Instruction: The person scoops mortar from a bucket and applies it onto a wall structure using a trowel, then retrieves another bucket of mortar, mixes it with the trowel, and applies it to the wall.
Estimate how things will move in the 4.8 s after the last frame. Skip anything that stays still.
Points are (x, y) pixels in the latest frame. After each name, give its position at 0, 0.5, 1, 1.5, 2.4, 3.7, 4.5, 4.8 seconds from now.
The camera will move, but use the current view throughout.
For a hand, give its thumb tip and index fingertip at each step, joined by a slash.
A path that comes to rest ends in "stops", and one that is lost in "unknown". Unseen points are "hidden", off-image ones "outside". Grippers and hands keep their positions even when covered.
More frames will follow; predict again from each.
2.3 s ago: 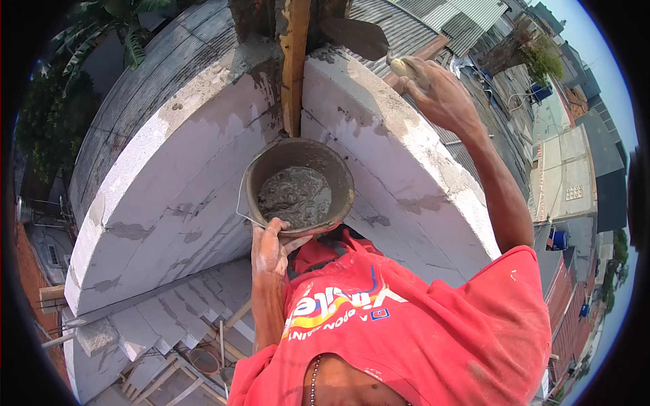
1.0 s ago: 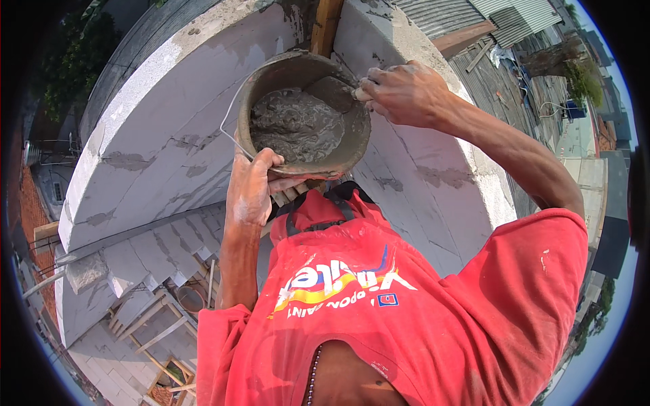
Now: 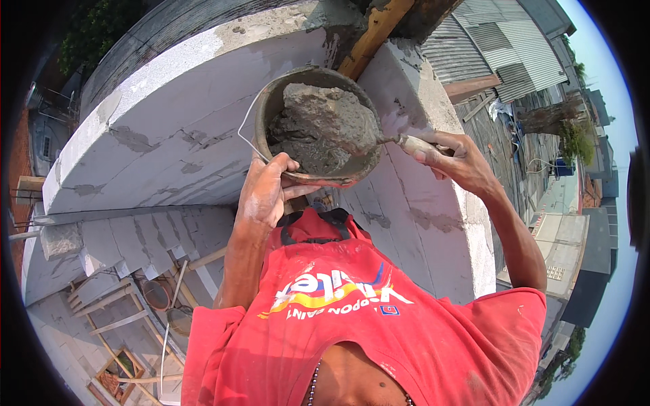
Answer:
mortar bucket with wire handle: (318, 127) (328, 123) (318, 128) (329, 132) (316, 118) (321, 132) (308, 141) (307, 135)
trowel with wooden handle: (366, 133) (460, 51) (468, 62) (367, 128) (361, 134) (400, 117) (324, 168) (327, 161)
left hand: (289, 157)/(293, 154) (305, 156)/(306, 148) (293, 155)/(296, 157) (297, 158)/(292, 135) (292, 150)/(295, 137) (294, 158)/(293, 146) (281, 172)/(264, 136) (278, 166)/(263, 135)
right hand: (417, 156)/(414, 147) (500, 43)/(504, 50) (506, 73)/(514, 67) (403, 137)/(396, 120) (409, 158)/(401, 141) (450, 133)/(448, 116) (360, 182)/(353, 163) (369, 176)/(362, 159)

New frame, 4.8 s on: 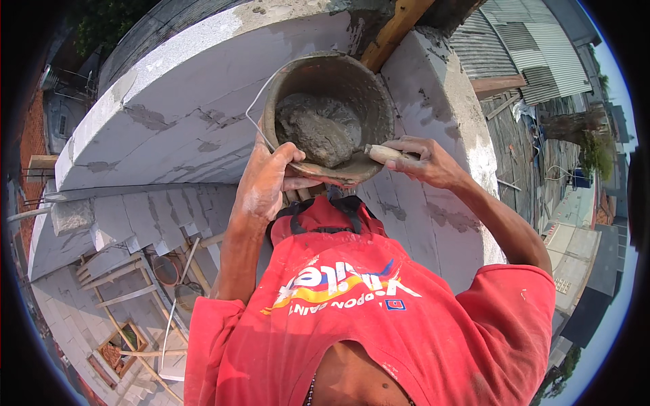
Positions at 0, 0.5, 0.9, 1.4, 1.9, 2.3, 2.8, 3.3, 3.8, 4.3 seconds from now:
mortar bucket with wire handle: (328, 120) (348, 87) (357, 80) (350, 98) (345, 103) (337, 122) (307, 110) (330, 86) (334, 106) (319, 116)
trowel with wooden handle: (347, 148) (409, 109) (496, 69) (474, 21) (396, 88) (369, 139) (330, 140) (413, 93) (458, 4) (501, 66)
left hand: (296, 150)/(282, 117) (315, 113)/(323, 119) (320, 104)/(329, 117) (317, 121)/(324, 129) (311, 127)/(310, 113) (303, 139)/(294, 109) (275, 151)/(259, 115) (298, 121)/(305, 111) (307, 138)/(315, 133) (289, 148)/(292, 137)
right hand: (389, 167)/(384, 148) (468, 145)/(460, 128) (549, 99)/(542, 95) (503, 15)/(516, 26) (440, 109)/(434, 89) (408, 151)/(402, 131) (373, 156)/(368, 140) (480, 128)/(472, 112) (512, 3)/(519, 11) (547, 93)/(550, 106)

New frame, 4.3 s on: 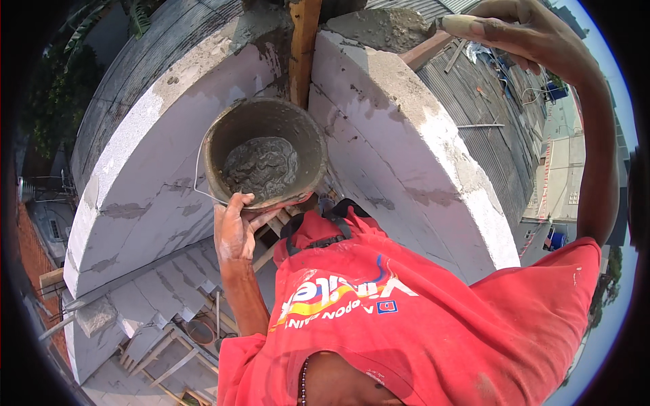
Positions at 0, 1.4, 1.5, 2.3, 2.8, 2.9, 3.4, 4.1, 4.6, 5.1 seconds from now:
mortar bucket with wire handle: (264, 155) (261, 169) (263, 170) (276, 137) (296, 122) (296, 123) (281, 137) (281, 143) (269, 157) (262, 164)
trowel with wooden handle: (411, 29) (295, 169) (295, 172) (308, 149) (406, 71) (424, 57) outside (358, 116) (298, 124) (302, 164)
left hand: (248, 197)/(249, 184) (236, 208)/(225, 184) (235, 210)/(224, 187) (237, 178)/(243, 178) (269, 163)/(271, 152) (270, 163)/(269, 152) (264, 179)/(265, 167) (260, 186)/(256, 167) (245, 195)/(229, 167) (239, 199)/(229, 170)
right hand: (471, 34)/(483, 45) (331, 163)/(317, 153) (327, 172)/(313, 162) (358, 162)/(350, 149) (484, 87)/(474, 82) (498, 64)/(489, 65) outside (419, 121)/(416, 107) (358, 126)/(336, 116) (350, 161)/(337, 141)

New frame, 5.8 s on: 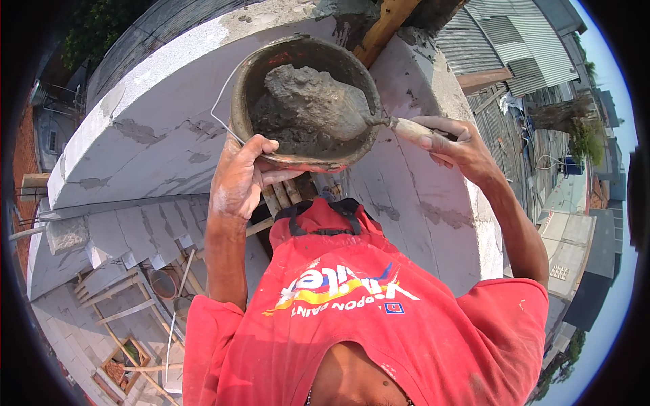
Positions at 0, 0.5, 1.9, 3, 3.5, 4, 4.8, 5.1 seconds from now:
mortar bucket with wire handle: (306, 105) (314, 109) (282, 152) (290, 149) (295, 150) (292, 157) (296, 140) (309, 127)
trowel with wooden handle: (355, 115) (490, 62) (452, 26) (452, 10) (479, 37) (447, 47) (409, 123) (326, 126)
left hand: (269, 143)/(273, 127) (288, 144)/(288, 128) (259, 190)/(256, 171) (261, 184)/(260, 168) (267, 184)/(262, 164) (267, 189)/(257, 167) (266, 172)/(255, 145) (269, 151)/(265, 124)
right hand: (422, 143)/(412, 129) (550, 64)/(545, 65) (470, 86)/(478, 66) (443, 41)/(459, 25) (477, 96)/(494, 73) (456, 106)/(468, 85) (465, 184)/(459, 154) (360, 172)/(360, 146)

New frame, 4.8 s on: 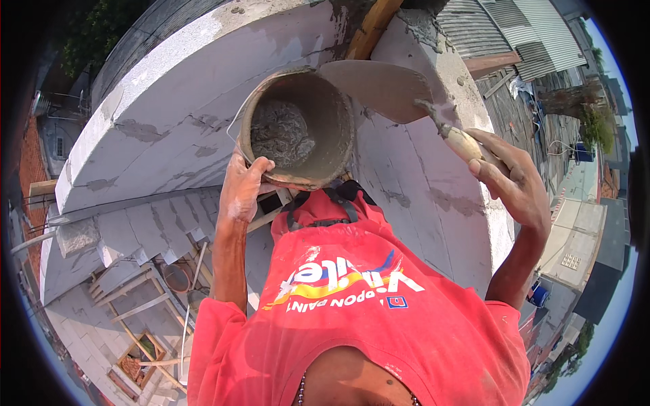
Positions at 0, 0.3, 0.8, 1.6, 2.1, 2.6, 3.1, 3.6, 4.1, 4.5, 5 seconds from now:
mortar bucket with wire handle: (297, 129) (309, 114) (308, 109) (294, 101) (318, 79) (315, 101) (271, 155) (214, 220) (250, 208) (241, 169) (265, 146)
trowel with wooden handle: (411, 105) (326, 112) (346, 89) (318, 123) (441, 70) outside (461, 87) (360, 158) (271, 185) (262, 184) (284, 136)
left hand: (267, 163)/(256, 136) (268, 141)/(263, 115) (274, 122)/(271, 97) (255, 133)/(248, 110) (275, 114)/(279, 101) (278, 131)/(274, 114) (232, 151)/(234, 146) (208, 239)/(211, 236) (253, 236)/(254, 230) (226, 209)/(232, 209) (242, 184)/(247, 181)
right hand: (474, 169)/(467, 137) (364, 158)/(363, 131) (382, 95)/(386, 89) (363, 138)/(359, 128) (508, 100)/(505, 109) outside (518, 105)/(513, 108) (412, 184)/(402, 181) (301, 199)/(297, 182) (303, 194)/(285, 176) (339, 166)/(311, 150)

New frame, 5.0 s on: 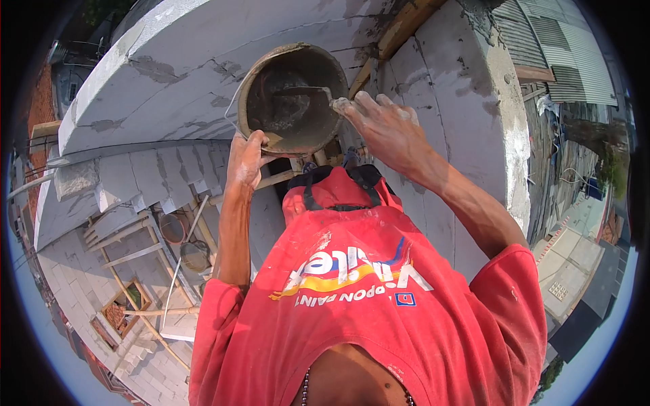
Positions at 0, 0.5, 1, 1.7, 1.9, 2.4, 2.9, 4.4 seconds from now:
mortar bucket with wire handle: (292, 100) (308, 99) (311, 88) (376, 48) (373, 55) (346, 73) (365, 83) (335, 83)
trowel with wooden handle: (318, 92) (334, 101) (321, 114) (534, 89) (544, 51) (570, 46) (384, 78) (365, 78)
left hand: (260, 135)/(266, 133) (265, 110)/(264, 73) (266, 116)/(269, 94) (331, 91)/(339, 96) (335, 98)/(344, 103) (327, 110)/(340, 116) (346, 123)/(330, 97) (294, 92)/(278, 61)
right hand: (370, 135)/(343, 112) (377, 108)/(368, 89) (358, 139)/(353, 123) (592, 146)/(576, 132) (601, 70)/(594, 75) unknown

